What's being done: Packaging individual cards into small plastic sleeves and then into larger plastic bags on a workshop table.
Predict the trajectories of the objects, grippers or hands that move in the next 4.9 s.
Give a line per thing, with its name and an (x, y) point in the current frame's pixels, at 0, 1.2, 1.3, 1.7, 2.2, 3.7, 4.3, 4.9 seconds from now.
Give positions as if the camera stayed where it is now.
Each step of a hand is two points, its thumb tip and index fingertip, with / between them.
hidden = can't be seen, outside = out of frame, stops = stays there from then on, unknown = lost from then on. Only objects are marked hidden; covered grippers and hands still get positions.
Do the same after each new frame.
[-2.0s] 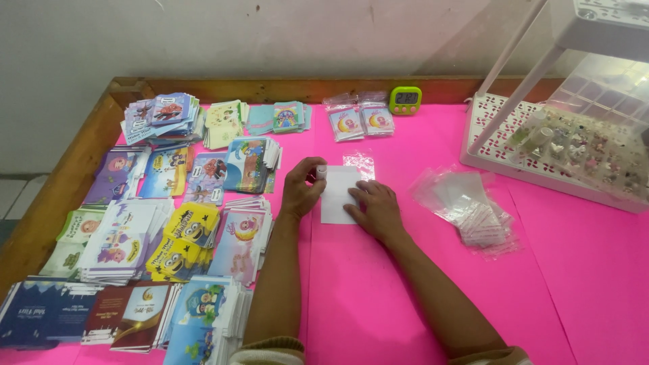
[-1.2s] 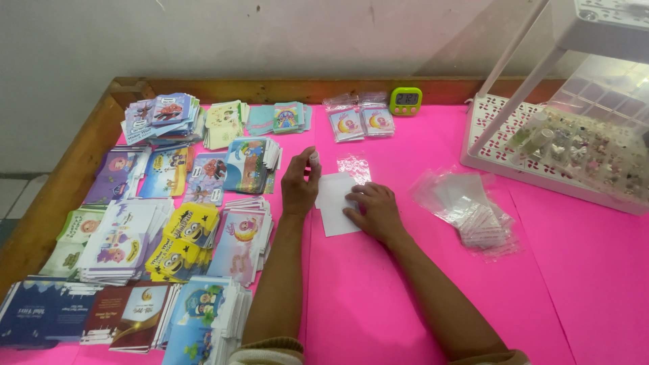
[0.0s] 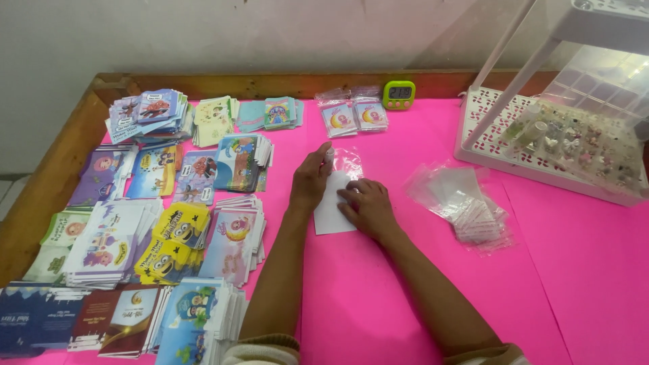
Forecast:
purple glue stick: (330, 155) (333, 154) (328, 155) (318, 157) (296, 164) (282, 154) stops
left hand: (328, 161)/(327, 143) (330, 160)/(334, 143) (326, 160)/(330, 142) (319, 162)/(322, 144) (305, 166)/(298, 157) (299, 165)/(297, 181) (302, 179)/(309, 178) (314, 180)/(316, 176)
right hand: (342, 206)/(340, 194) (341, 205)/(339, 194) (342, 205)/(339, 193) (342, 205)/(340, 194) (343, 202)/(345, 193) (340, 205)/(345, 180) (341, 207)/(346, 184) (340, 203)/(351, 181)

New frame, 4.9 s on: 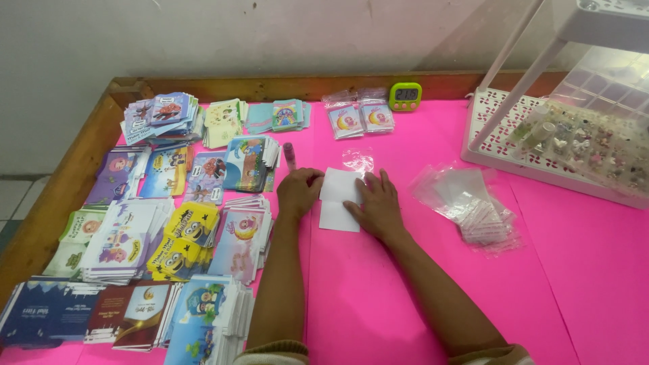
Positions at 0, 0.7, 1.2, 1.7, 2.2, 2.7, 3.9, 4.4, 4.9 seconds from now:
left hand: (321, 180)/(323, 177) (326, 184)/(326, 179) (327, 199)/(329, 177) (333, 197)/(329, 166) (333, 197)/(331, 165) (334, 195)/(334, 166) (324, 180)/(324, 160) (325, 182)/(325, 161) (324, 180)/(329, 168)
right hand: (346, 203)/(357, 181) (347, 203)/(355, 183) (347, 203)/(355, 183) (348, 205)/(352, 181) (347, 206)/(349, 189) (348, 206)/(348, 192) (347, 205)/(348, 186) (346, 204)/(355, 179) (346, 203)/(361, 177)

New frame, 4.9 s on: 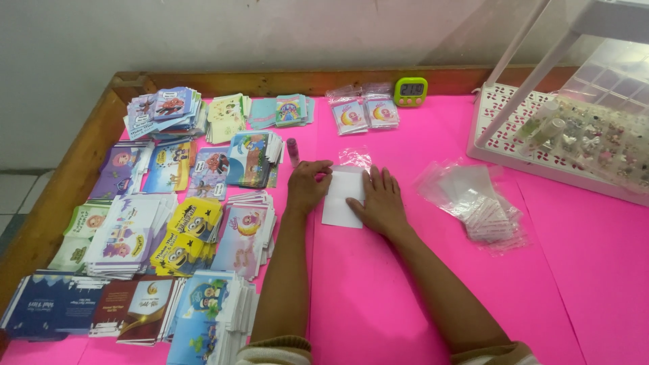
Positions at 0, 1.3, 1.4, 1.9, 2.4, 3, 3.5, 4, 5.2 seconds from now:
folding card with pink cartoon print and white back: (344, 198) (343, 201) (343, 201) (343, 200) (345, 196) (347, 186) stops
left hand: (327, 177)/(332, 164) (328, 175)/(335, 175) (332, 176)/(345, 173) (329, 172)/(337, 175) (329, 176)/(337, 164) (330, 193)/(335, 166) (331, 188)/(334, 161) (341, 193)/(335, 161) (343, 198)/(339, 162)
right hand: (349, 200)/(365, 174) (349, 200)/(356, 180) (349, 201)/(355, 180) (343, 219)/(353, 182) (350, 218)/(351, 187) (357, 191)/(362, 171) (356, 199)/(365, 164) (360, 198)/(356, 176) (359, 198)/(360, 172)

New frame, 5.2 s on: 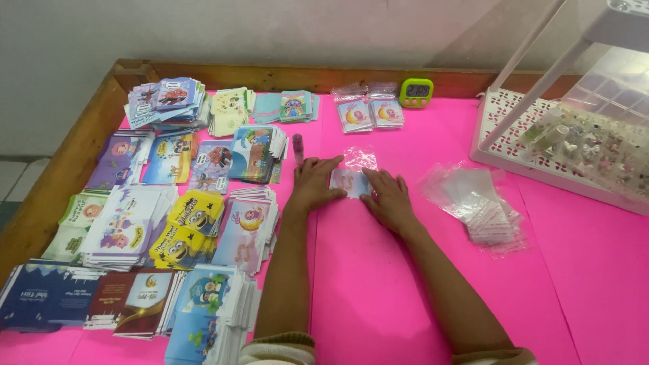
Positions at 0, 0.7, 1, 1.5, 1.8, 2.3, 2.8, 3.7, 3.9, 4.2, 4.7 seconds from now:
folding card with pink cartoon print and white back: (351, 184) (350, 184) (351, 184) (351, 184) (350, 185) (350, 187) (349, 187) (330, 164) stops
small clear plastic sleeve: (360, 161) (360, 161) (360, 161) (360, 161) (360, 161) (360, 161) (360, 161) (359, 175) (360, 178) (365, 176) (360, 191)
left hand: (345, 196)/(343, 160) (336, 176)/(334, 169) (339, 170)/(332, 171) (338, 171)/(334, 169) (341, 176)/(336, 170) (344, 181)/(336, 173) (344, 184)/(336, 174) (340, 172)/(348, 158) (357, 175)/(346, 165) (349, 175)/(334, 151) (342, 181)/(337, 148)
right hand: (361, 196)/(363, 170) (364, 198)/(367, 166) (364, 198)/(366, 167) (363, 198)/(365, 168) (364, 197)/(366, 167) (364, 198)/(367, 167) (365, 199)/(367, 165) (361, 196)/(361, 185) (366, 192)/(365, 189) (387, 184)/(380, 180) (373, 190)/(376, 171)

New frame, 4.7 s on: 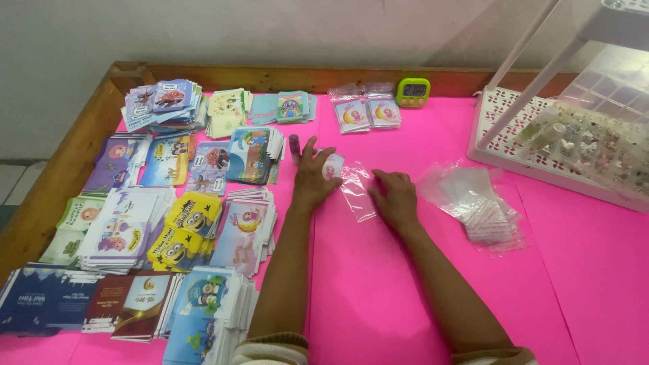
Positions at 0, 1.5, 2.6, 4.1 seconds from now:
folding card with pink cartoon print and white back: (330, 167) (350, 179) (353, 160) (357, 160)
small clear plastic sleeve: (358, 192) (382, 192) (372, 199) (374, 201)
left hand: (340, 181)/(334, 149) (351, 166)/(348, 178) (357, 169)/(355, 156) (360, 170)/(356, 164)
right hand: (371, 190)/(374, 171) (386, 187)/(396, 164) (364, 188)/(367, 176) (377, 175)/(373, 174)

